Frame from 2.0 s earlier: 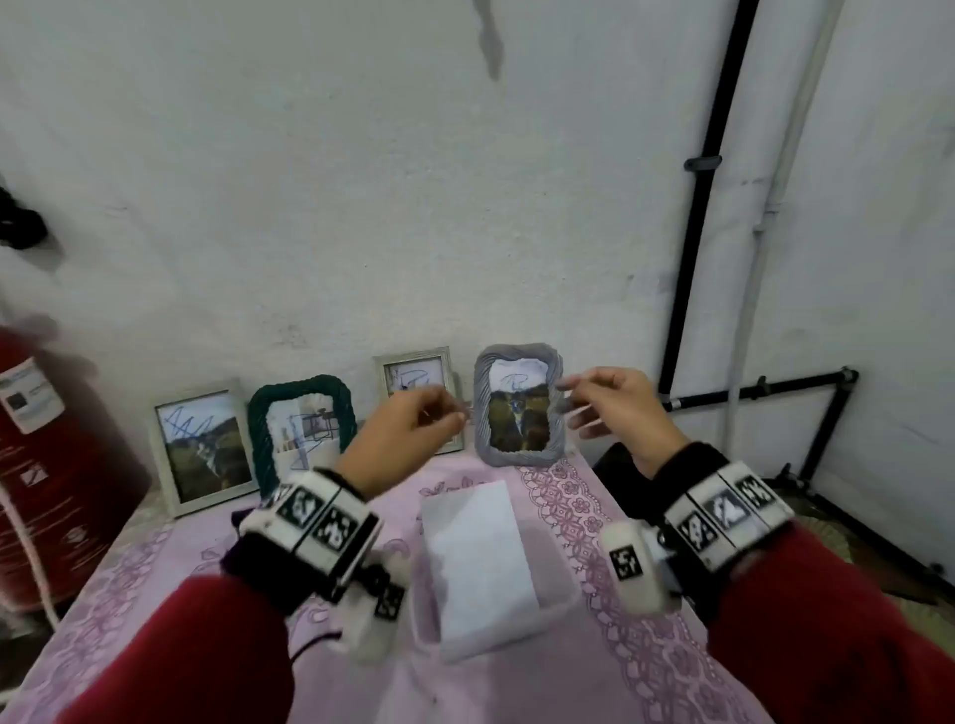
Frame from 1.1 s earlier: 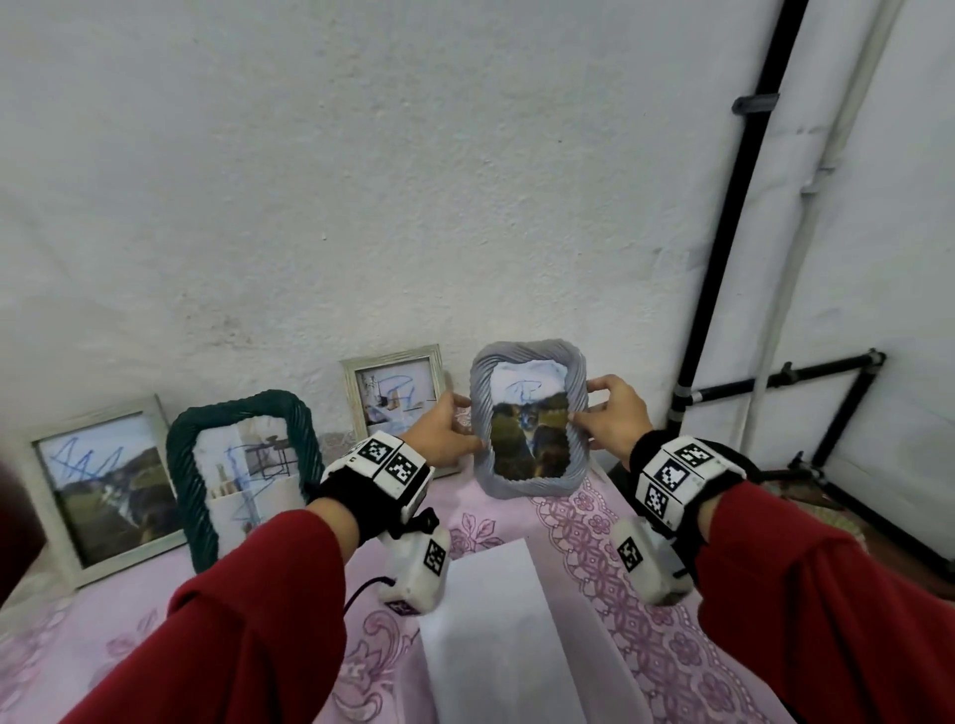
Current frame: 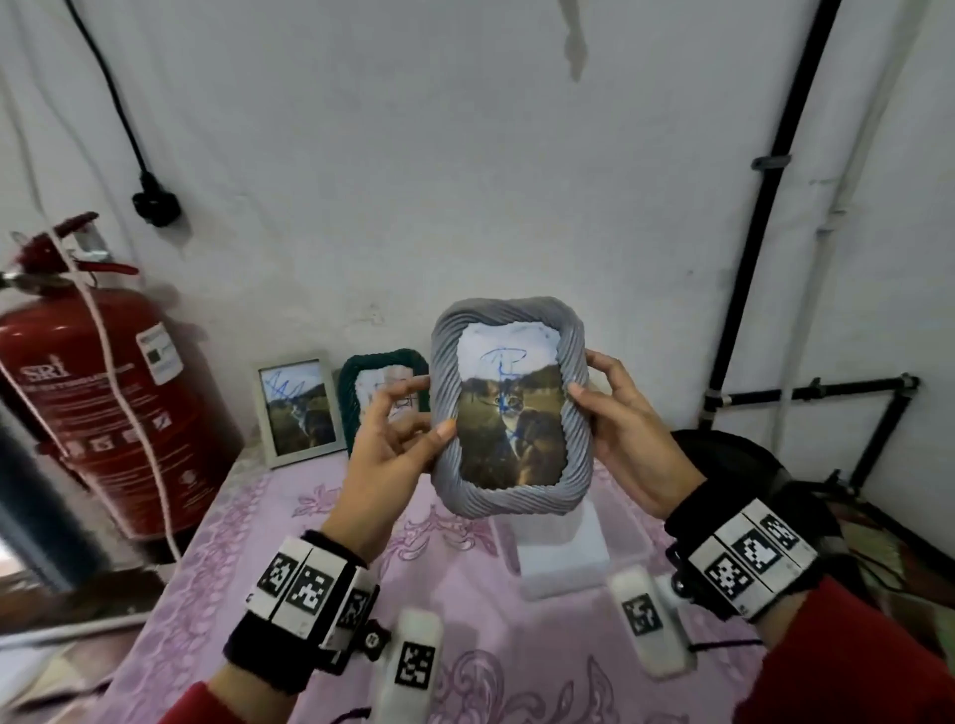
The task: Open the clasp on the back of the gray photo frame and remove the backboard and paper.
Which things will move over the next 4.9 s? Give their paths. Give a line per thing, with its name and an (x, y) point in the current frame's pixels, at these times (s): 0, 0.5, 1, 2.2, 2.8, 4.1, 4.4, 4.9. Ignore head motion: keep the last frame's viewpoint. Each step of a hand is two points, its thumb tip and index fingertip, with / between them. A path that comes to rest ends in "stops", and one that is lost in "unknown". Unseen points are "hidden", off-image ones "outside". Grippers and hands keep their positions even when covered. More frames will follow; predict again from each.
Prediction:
gray photo frame: (510, 406) (464, 504) (435, 541) (447, 608) (468, 633) stops
brown backboard with stand: hidden hidden hidden (447, 609) (465, 633) stops
rounded photo paper with white back: (510, 405) (463, 502) hidden hidden hidden hidden hidden hidden
clear plastic tub with white sheets: (570, 543) (570, 543) (570, 543) (570, 543) (570, 543) (635, 512) stops
plastic tub with pink cloth: hidden (279, 643) (279, 643) (279, 643) (279, 643) (243, 600) stops
left hand: (448, 426)/(436, 383) (405, 525)/(383, 475) (486, 579)/(440, 494) (422, 660)/(381, 588) (440, 697)/(400, 625) (283, 640)/(281, 611) (314, 622)/(300, 574) (413, 563)/(405, 540)
right hand: (567, 386)/(567, 353) (520, 479)/(517, 444) (497, 509)/(472, 485) (477, 623)/(496, 566) (490, 651)/(504, 591) (583, 552)/(581, 541) (564, 550)/(570, 511) (486, 553)/(491, 534)

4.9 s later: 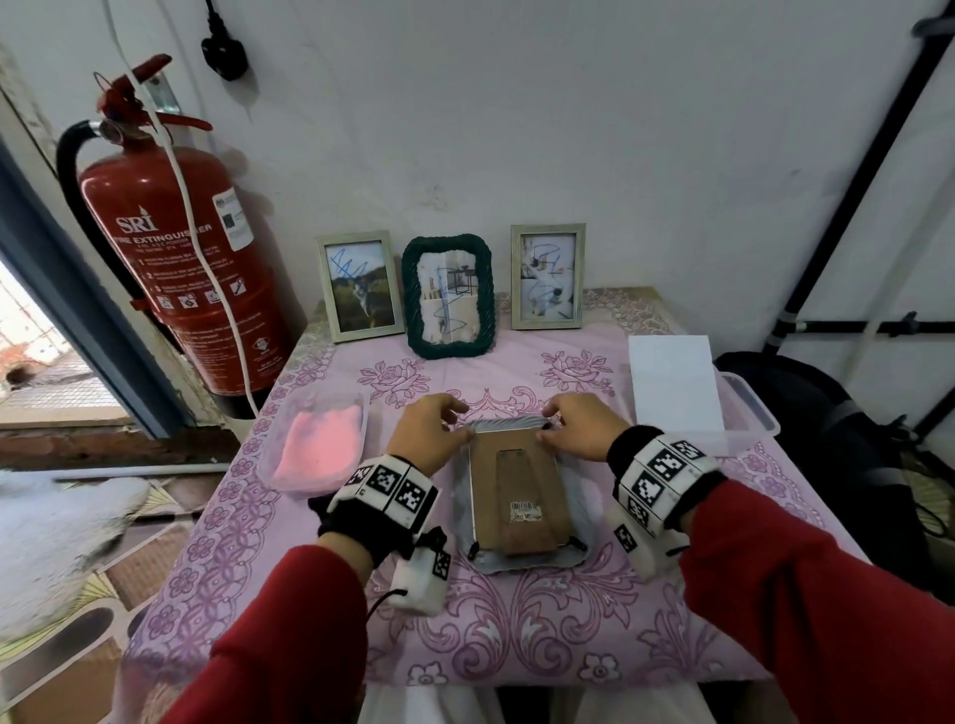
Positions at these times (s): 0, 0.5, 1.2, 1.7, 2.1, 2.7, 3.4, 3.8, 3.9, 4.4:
left hand: (472, 428)/(464, 408) (476, 428)/(467, 430) (473, 433)/(467, 429) (468, 436)/(465, 428) (443, 433)/(458, 429) (479, 534)/(450, 479) (472, 541)/(453, 477) (470, 543)/(457, 474) (470, 540)/(472, 487) (513, 515)/(500, 521)
right hand: (540, 428)/(544, 414) (546, 426)/(552, 425) (546, 432)/(551, 421) (552, 434)/(553, 427) (567, 432)/(555, 424) (564, 535)/(570, 472) (569, 530)/(576, 475) (577, 528)/(578, 473) (577, 530)/(573, 481) (574, 529)/(568, 493)

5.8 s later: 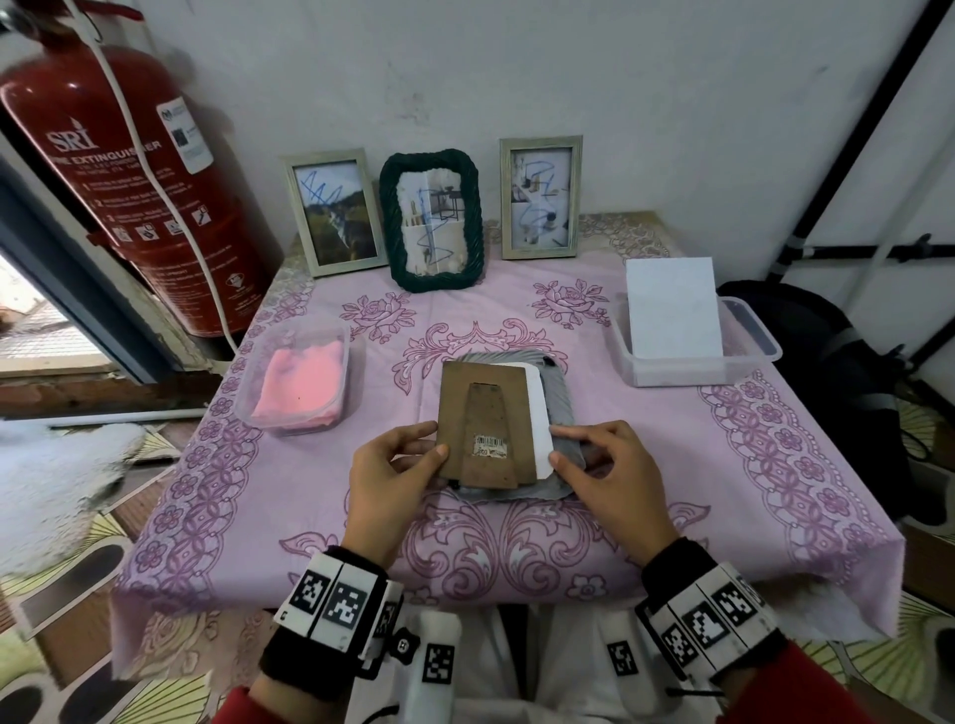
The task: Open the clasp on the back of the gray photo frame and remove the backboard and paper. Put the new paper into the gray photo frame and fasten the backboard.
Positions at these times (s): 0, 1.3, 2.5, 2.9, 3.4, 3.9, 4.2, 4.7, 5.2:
brown backboard with stand: (486, 424) (380, 444) (382, 435) stops
rounded photo paper with white back: (539, 418) (539, 418) (508, 409) (503, 397) (478, 383) (528, 368) (572, 374) (646, 401) (673, 423)
clear plastic tub with white sheets: (692, 339) (692, 339) (692, 339) (692, 339) (692, 339) (692, 339) (683, 339) (710, 351) (729, 376)
left hand: (441, 447)/(437, 423) (334, 469)/(328, 445) (465, 446)/(456, 422) (449, 438)/(447, 408) (435, 429)/(434, 393) (488, 407)/(483, 380) (532, 411)/(528, 383) (618, 435)/(598, 394) (652, 454)/(635, 412)
right hand: (552, 456)/(551, 428) (551, 456)/(551, 430) (555, 455)/(554, 432) (554, 455)/(554, 431) (555, 454)/(554, 431) (633, 395)/(622, 373) (677, 377)/(664, 347) (730, 376)/(709, 367) (745, 406)/(726, 402)

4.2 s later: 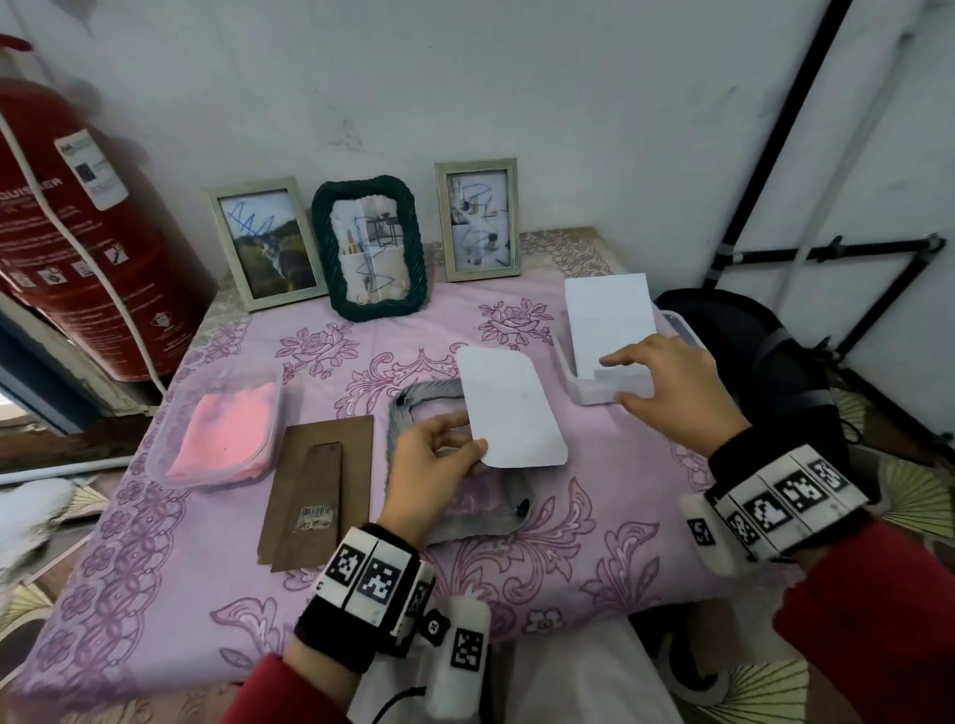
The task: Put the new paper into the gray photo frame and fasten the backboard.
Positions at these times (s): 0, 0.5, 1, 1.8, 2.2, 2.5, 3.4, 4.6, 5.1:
rounded photo paper with white back: (510, 406) (588, 424) (620, 443) (569, 413) stops
rounded white paper sheet: hidden hidden hidden (654, 358) (650, 364) (655, 356) (606, 239) (438, 384) (434, 446)
clear plastic tub with white sheets: (624, 355) (650, 366) (669, 390) (678, 385) stops
left hand: (478, 442)/(474, 412) (567, 458)/(545, 417) (600, 475)/(583, 433) (579, 358)/(575, 344) (595, 337)/(595, 331) (605, 334)/(595, 328) (560, 229)/(549, 221) (399, 347)/(392, 303) (403, 426)/(396, 369)
right hand: (619, 395)/(605, 365) (668, 391)/(648, 384) (684, 420)/(666, 417) (707, 326)/(685, 316) (680, 324)/(679, 298) (680, 323)/(686, 296) (696, 324)/(696, 302) (484, 331)/(481, 293) (479, 407)/(476, 363)

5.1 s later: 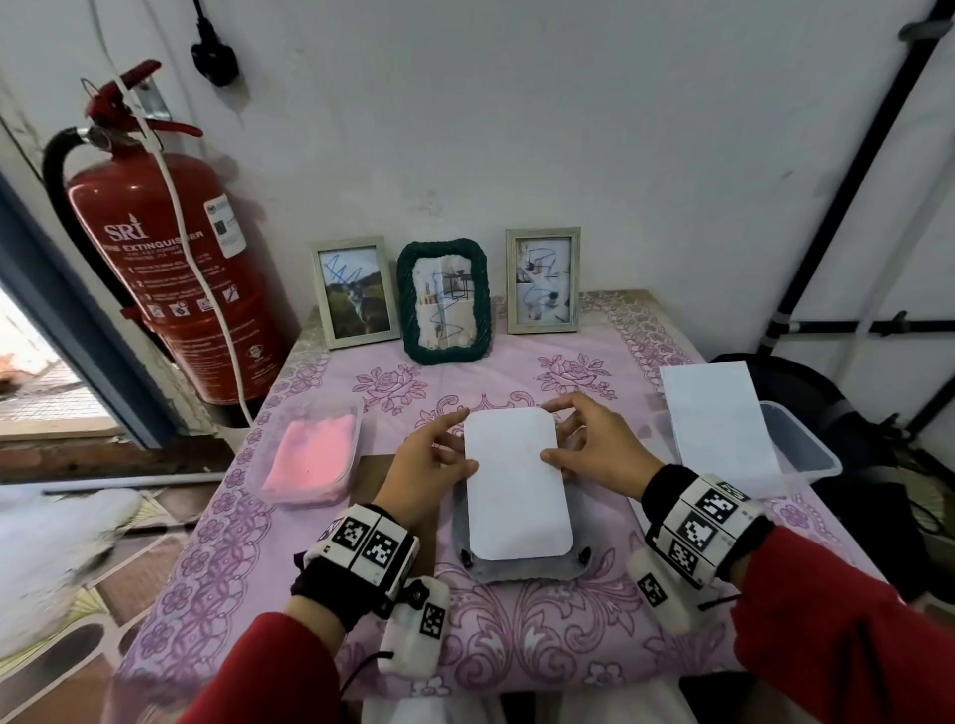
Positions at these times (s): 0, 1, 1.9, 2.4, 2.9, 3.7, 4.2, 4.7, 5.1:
brown backboard with stand: (380, 485) (380, 485) (391, 522) (394, 515) (415, 496) (523, 492) (526, 495) stops
rounded white paper sheet: (516, 482) (525, 498) (514, 520) (518, 534) (543, 555) (543, 555) hidden hidden hidden
left hand: (471, 465)/(467, 411) (484, 492)/(476, 442) (412, 536)/(379, 489) (415, 536)/(364, 506) (379, 475)/(373, 445) (484, 486)/(470, 457) (489, 496)/(472, 465) stops
right hand: (544, 453)/(543, 411) (546, 480)/(546, 442) (566, 517)/(553, 476) (568, 520)/(557, 484) (571, 520)/(559, 484) (568, 497)/(559, 470) (567, 504)/(563, 468) (567, 507)/(564, 461) (572, 512)/(563, 470)

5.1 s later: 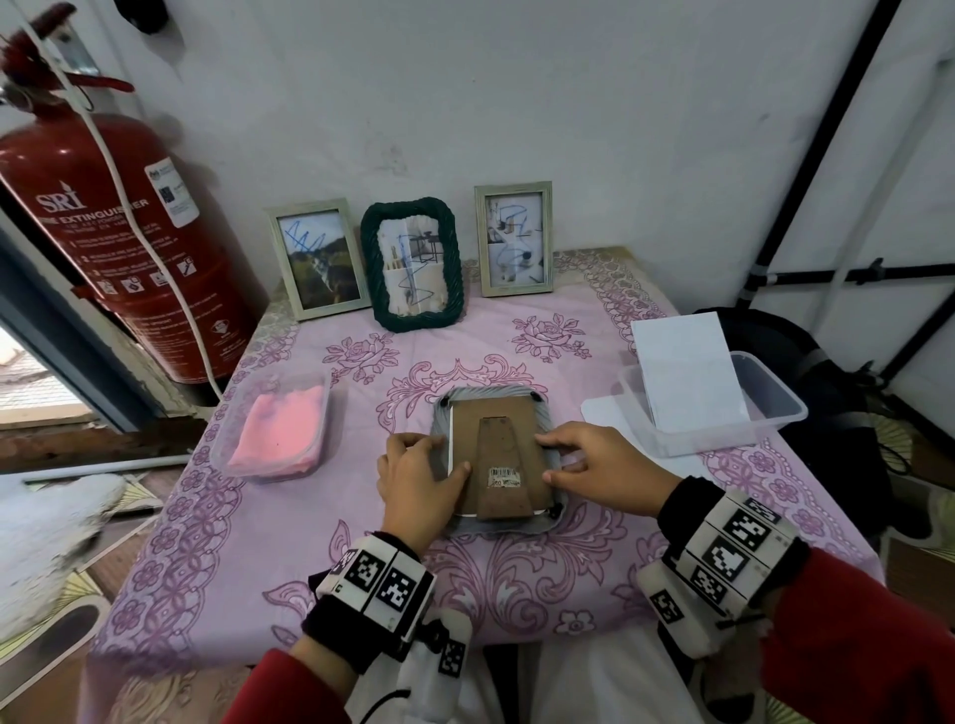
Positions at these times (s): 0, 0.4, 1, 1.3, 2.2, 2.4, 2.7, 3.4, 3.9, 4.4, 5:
left hand: (464, 459)/(441, 431) (462, 465)/(444, 437) (464, 478)/(443, 451) (456, 485)/(441, 451) (460, 453)/(429, 414) (459, 452)/(430, 413) (459, 452)/(431, 415) (456, 453)/(436, 415) stops
right hand: (544, 469)/(535, 429) (537, 479)/(529, 439) (537, 479)/(528, 446) (537, 472)/(529, 445) (524, 436)/(537, 403) (524, 436)/(534, 403) (529, 435)/(529, 415) (526, 433)/(524, 401) (527, 434)/(525, 403) (529, 438)/(532, 417) (529, 436)/(528, 425)

